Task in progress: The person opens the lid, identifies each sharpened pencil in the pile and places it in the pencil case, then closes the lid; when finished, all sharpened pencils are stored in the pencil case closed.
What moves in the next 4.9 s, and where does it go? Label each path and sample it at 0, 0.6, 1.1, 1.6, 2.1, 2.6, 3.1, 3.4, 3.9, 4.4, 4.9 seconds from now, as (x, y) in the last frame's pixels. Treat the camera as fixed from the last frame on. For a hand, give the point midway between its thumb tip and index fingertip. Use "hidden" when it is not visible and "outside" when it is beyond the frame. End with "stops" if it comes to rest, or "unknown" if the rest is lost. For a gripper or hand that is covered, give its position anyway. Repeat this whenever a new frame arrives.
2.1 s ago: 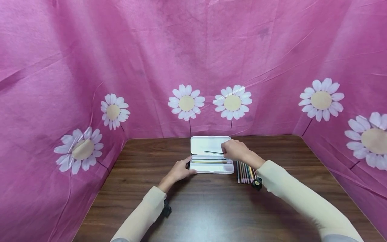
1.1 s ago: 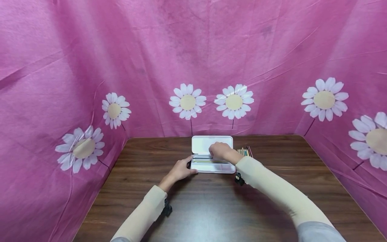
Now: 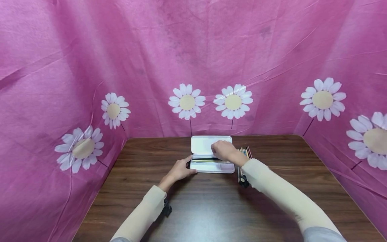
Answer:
red-pink pencil: hidden (254, 163) (254, 163) (254, 162) (256, 161) (256, 160) (245, 151) (234, 151) (219, 152) (210, 156) (209, 157)
right hand: (220, 155) (245, 154) (260, 162) (262, 165) (263, 164) (263, 163) (254, 155) (244, 155) (228, 154) (220, 156) (218, 155)

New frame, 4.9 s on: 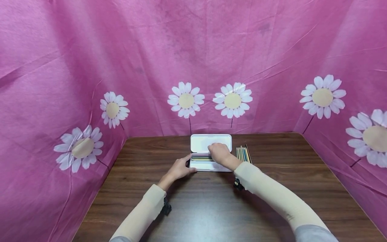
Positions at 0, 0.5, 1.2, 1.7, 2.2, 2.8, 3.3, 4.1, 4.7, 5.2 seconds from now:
black pencil: (251, 162) (251, 162) (251, 162) (251, 162) (251, 161) (256, 160) (256, 158) (226, 149) (210, 156) (209, 159)
right hand: (217, 153) (218, 156) (230, 151) (252, 153) (258, 162) (264, 163) (263, 161) (237, 152) (224, 157) (219, 160)

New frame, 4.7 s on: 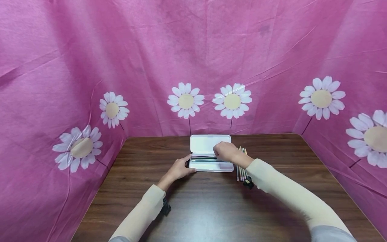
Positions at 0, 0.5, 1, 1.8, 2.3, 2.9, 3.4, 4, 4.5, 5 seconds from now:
orange-yellow pencil: (249, 164) (249, 164) (249, 164) (249, 164) (249, 164) (253, 164) (254, 164) (251, 156) (232, 149) (217, 152)
right hand: (224, 157) (218, 161) (219, 161) (240, 153) (255, 161) (259, 166) (260, 166) (257, 160) (242, 153) (227, 155)

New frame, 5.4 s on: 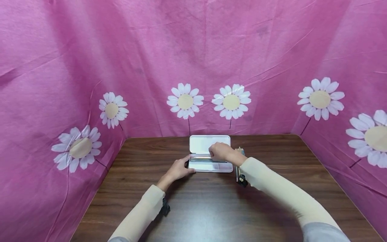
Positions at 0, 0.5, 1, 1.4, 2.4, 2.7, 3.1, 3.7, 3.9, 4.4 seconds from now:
blue pencil: (247, 165) (247, 165) (247, 165) (247, 165) (247, 165) (247, 164) (250, 163) (250, 162) (250, 159) (240, 150)
right hand: (218, 158) (215, 161) (216, 159) (223, 155) (252, 163) (253, 166) (257, 167) (257, 167) (256, 164) (248, 155)

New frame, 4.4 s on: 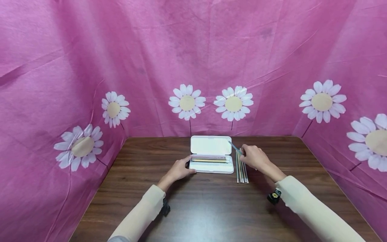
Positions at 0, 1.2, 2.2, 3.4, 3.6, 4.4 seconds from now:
blue pencil: (241, 153) (211, 157) (209, 159) (210, 159) (210, 159) hidden
right hand: (249, 157) (222, 158) (218, 159) (250, 163) (251, 167) (256, 169)

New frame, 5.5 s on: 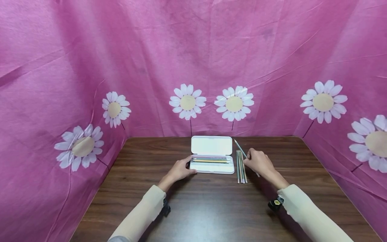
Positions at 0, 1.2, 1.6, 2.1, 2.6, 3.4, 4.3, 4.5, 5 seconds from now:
light green pencil: (247, 157) (217, 155) (210, 157) stops
right hand: (254, 161) (226, 157) (220, 157) (219, 158) (222, 156) (246, 158) (252, 167) (256, 168) (256, 169)

